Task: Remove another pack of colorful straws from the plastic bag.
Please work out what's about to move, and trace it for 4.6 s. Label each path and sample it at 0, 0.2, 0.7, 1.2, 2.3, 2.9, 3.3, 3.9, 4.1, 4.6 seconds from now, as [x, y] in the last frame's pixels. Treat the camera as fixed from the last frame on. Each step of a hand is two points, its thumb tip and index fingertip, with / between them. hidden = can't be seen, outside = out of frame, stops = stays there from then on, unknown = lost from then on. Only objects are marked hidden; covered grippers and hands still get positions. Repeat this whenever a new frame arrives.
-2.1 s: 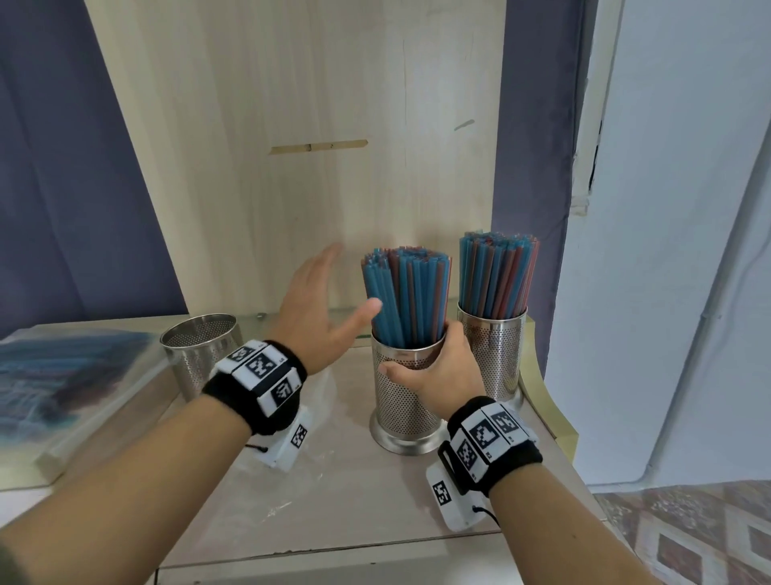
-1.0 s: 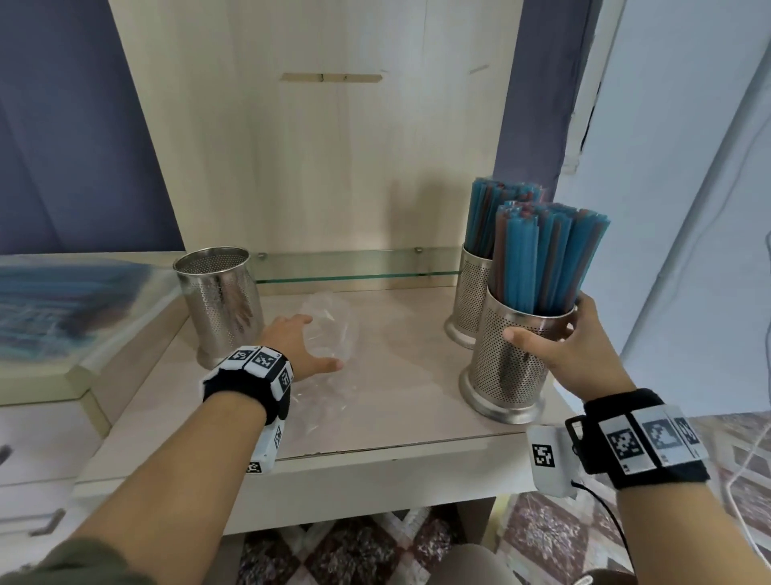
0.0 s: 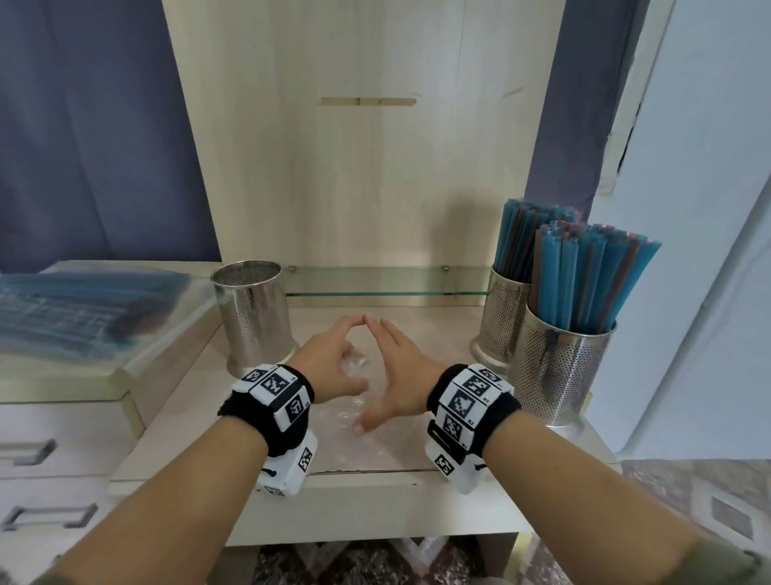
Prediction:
empty clear plastic bag: [359, 386] [363, 343] [344, 319] [362, 324] hidden hidden hidden hidden hidden hidden
perforated steel pen holder: [254, 316] [254, 316] [254, 316] [256, 321] [327, 340] [378, 349] [415, 339] [396, 318] stops
plastic pack of colorful straws: [94, 314] [94, 314] [94, 314] [94, 314] [94, 314] [57, 310] [271, 210] [311, 330] [315, 327] [310, 320]
left hand: [368, 385]/[366, 316] [368, 344]/[356, 267] [346, 341]/[342, 277] [279, 295]/[231, 257] [299, 343]/[255, 251] [186, 306]/[182, 275] [269, 160]/[217, 81] [296, 179]/[242, 106] [312, 178]/[301, 171] [315, 178]/[329, 197]
right hand: [351, 429]/[367, 313] [353, 356]/[371, 288] [336, 357]/[325, 273] [388, 328]/[376, 312] [295, 311]/[347, 257] [354, 317]/[407, 276] [391, 307]/[454, 256] [306, 314]/[333, 214] [337, 279]/[338, 222] [335, 177]/[329, 199]

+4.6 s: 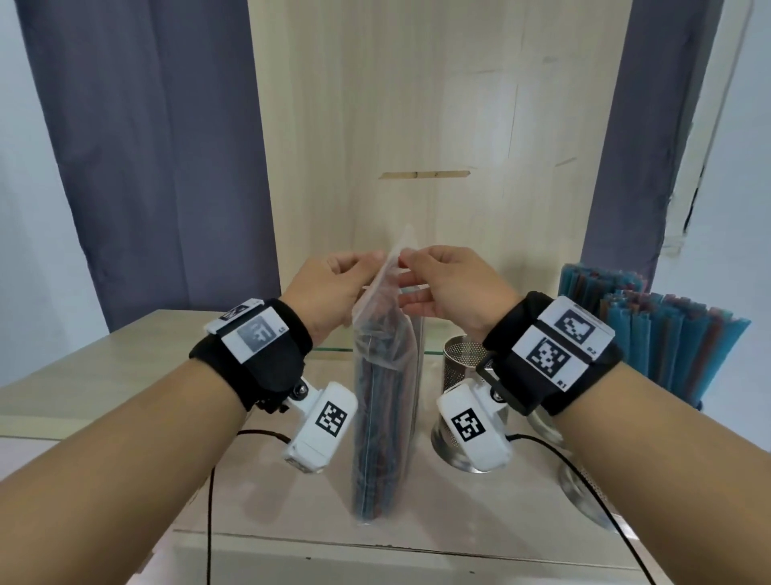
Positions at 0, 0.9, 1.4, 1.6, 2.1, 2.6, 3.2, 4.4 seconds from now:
plastic pack of colorful straws: [385, 398] [384, 401] [389, 406] [390, 406] [391, 410] [387, 403] [391, 401] [376, 412]
left hand: [382, 253]/[394, 268] [387, 259]/[394, 272] [388, 272]/[395, 283] [390, 274]/[398, 287] [390, 267]/[396, 298] [366, 276]/[375, 298] [371, 314]/[345, 292] [385, 449]/[379, 346]
right hand: [400, 251]/[393, 270] [390, 258]/[380, 257] [383, 280]/[392, 277] [397, 281]/[407, 289] [408, 279]/[412, 286] [423, 298]/[423, 267] [402, 332]/[425, 299] [370, 430]/[398, 306]

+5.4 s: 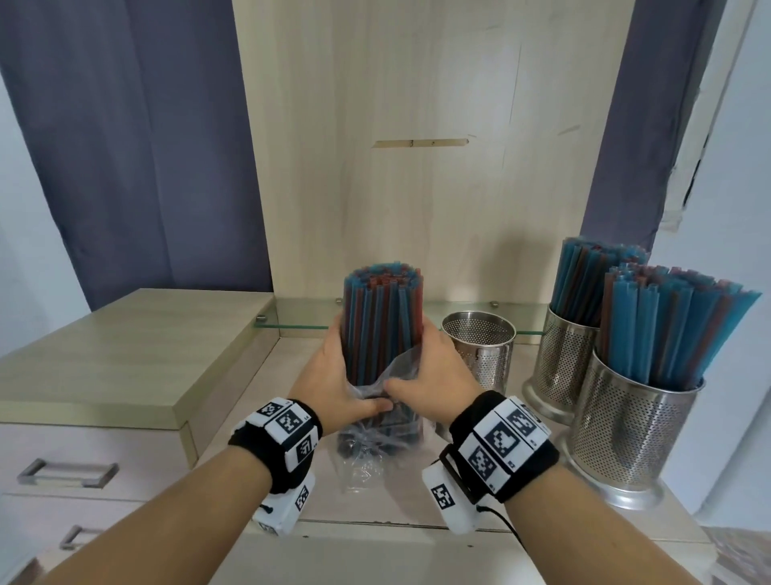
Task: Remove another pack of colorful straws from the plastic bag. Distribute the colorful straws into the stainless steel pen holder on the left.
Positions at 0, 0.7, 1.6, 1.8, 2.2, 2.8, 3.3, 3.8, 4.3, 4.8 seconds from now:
plastic pack of colorful straws: [382, 368] [357, 352] [350, 350] [348, 351] [346, 348] [355, 351] [380, 357] [381, 370] stops
bunch of mostly blue straws: hidden hidden [403, 290] [406, 283] [422, 259] [516, 319] [493, 377] [503, 382] [495, 390] [528, 330]
bunch of mostly blue straws: hidden hidden hidden hidden hidden hidden hidden [330, 293] [318, 246] [256, 161]
left hand: [398, 404]/[357, 306] [377, 382]/[322, 300] [381, 382]/[328, 304] [381, 383]/[327, 304] [379, 384]/[328, 304] [362, 341]/[332, 314] [363, 314]/[341, 327] [346, 287]/[333, 308] [328, 211]/[322, 222] [237, 93]/[228, 105]
right hand: [381, 382]/[400, 312] [365, 309]/[383, 289] [384, 267]/[391, 266] [391, 258]/[395, 257] [421, 202]/[423, 199] [549, 251]/[561, 253] [520, 307]/[528, 306] [529, 315]/[539, 311] [532, 323]/[536, 319] [568, 259]/[579, 258]

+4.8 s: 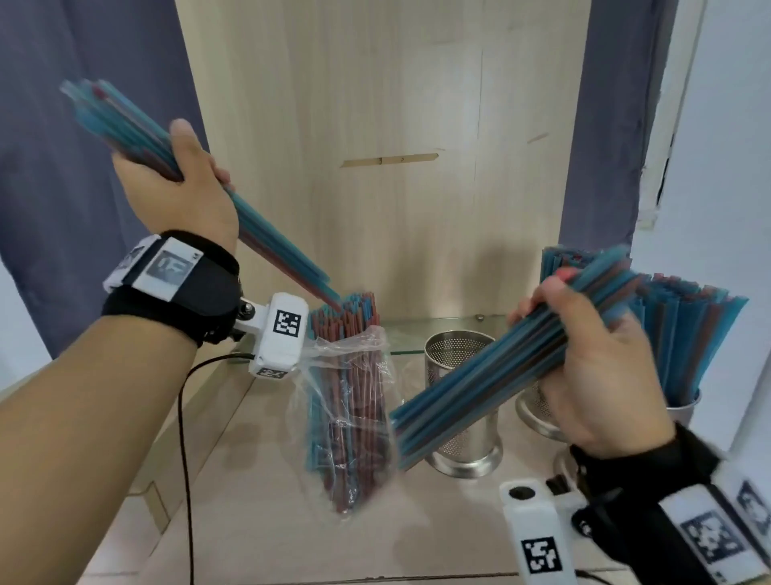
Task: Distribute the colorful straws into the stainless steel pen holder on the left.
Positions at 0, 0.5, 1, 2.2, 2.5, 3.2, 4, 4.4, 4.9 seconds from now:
bunch of mostly blue straws: [512, 359] [492, 272] [455, 321] [466, 324] [466, 324] [466, 324] hidden hidden hidden
bunch of mostly blue straws: [205, 195] [247, 244] [261, 274] [357, 237] [409, 283] [439, 319] hidden hidden hidden
left hand: [176, 125]/[168, 138] [214, 164]/[210, 192] [239, 186]/[228, 212] [343, 154]/[337, 183] [419, 225]/[406, 238] [462, 308]/[428, 277] [359, 294]/[319, 285] [348, 339]/[322, 355] [328, 322]/[314, 325]
right hand: [547, 280]/[559, 279] [478, 208]/[485, 206] [430, 314]/[453, 289] [437, 404]/[459, 343] [436, 405]/[460, 345] [433, 403]/[458, 338] [436, 403]/[461, 343] stops

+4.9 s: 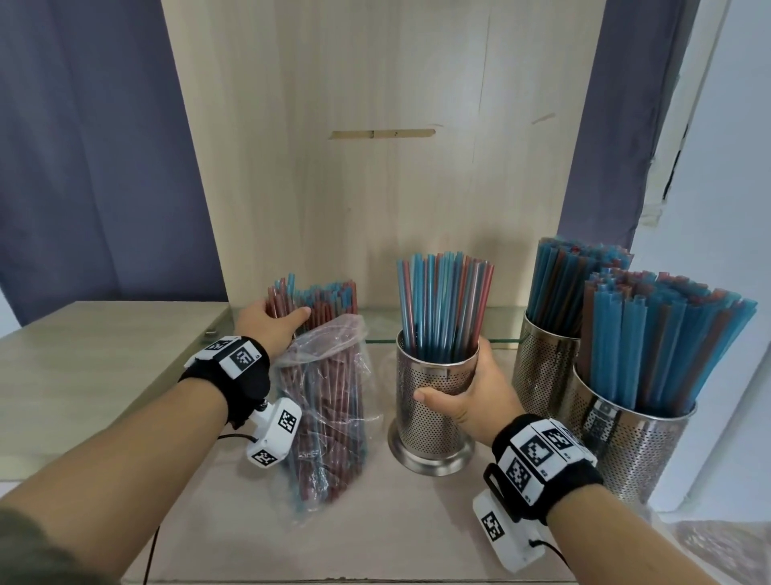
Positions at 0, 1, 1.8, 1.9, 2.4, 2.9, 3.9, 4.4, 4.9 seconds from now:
bunch of mostly red straws: [283, 308] [164, 195] [154, 359] [161, 368] [185, 383] [198, 377] stops
bunch of mostly red straws: hidden hidden hidden hidden hidden hidden [304, 280] [329, 236] [500, 147]
left hand: [307, 306]/[292, 308] [118, 93]/[98, 99] [169, 272]/[149, 270] [185, 289]/[160, 286] [203, 322]/[168, 295] [209, 319]/[204, 313] stops
right hand: [412, 399]/[448, 335] [410, 394]/[454, 333] [288, 328]/[318, 322] [281, 338]/[319, 338] [282, 354]/[339, 319] [306, 333]/[325, 342] [295, 277]/[299, 272] [319, 197]/[333, 193] [518, 59]/[536, 68]

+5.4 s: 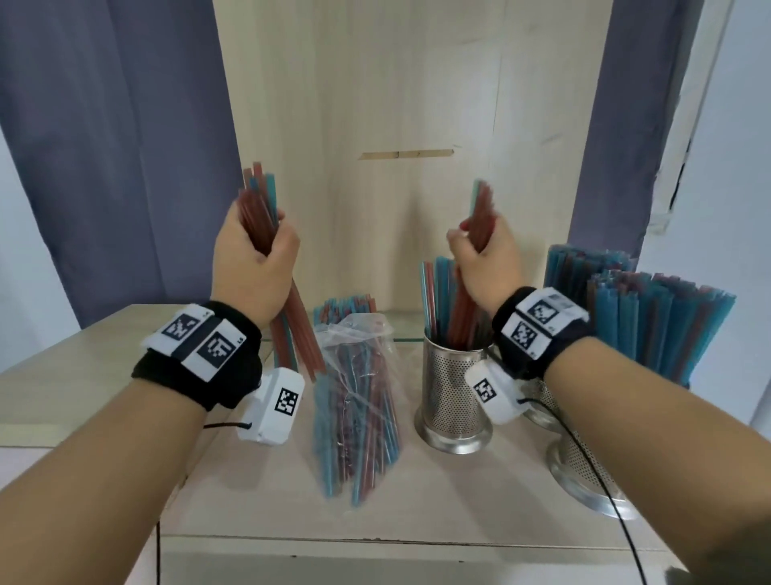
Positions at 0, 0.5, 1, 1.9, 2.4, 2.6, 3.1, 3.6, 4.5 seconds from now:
bunch of mostly red straws: [277, 271] [350, 217] [392, 228] [437, 288] [446, 291] [448, 290] [441, 298] hidden hidden
bunch of mostly red straws: [471, 268] [465, 288] [495, 295] [480, 303] [480, 303] [480, 303] [480, 303] hidden hidden
left hand: [287, 215]/[286, 216] [343, 135]/[336, 142] [374, 148]/[368, 156] [455, 252]/[443, 261] [475, 274]/[424, 263] [489, 306]/[420, 242] [454, 280]/[420, 265] [324, 336]/[310, 327] [349, 333]/[321, 352]
right hand: [452, 229]/[461, 226] [436, 268]/[480, 210] [467, 314]/[475, 297] [441, 382]/[476, 321] [442, 382]/[476, 320] [442, 381]/[474, 320] [443, 383]/[477, 318] [442, 358]/[512, 292] [353, 419]/[377, 353]

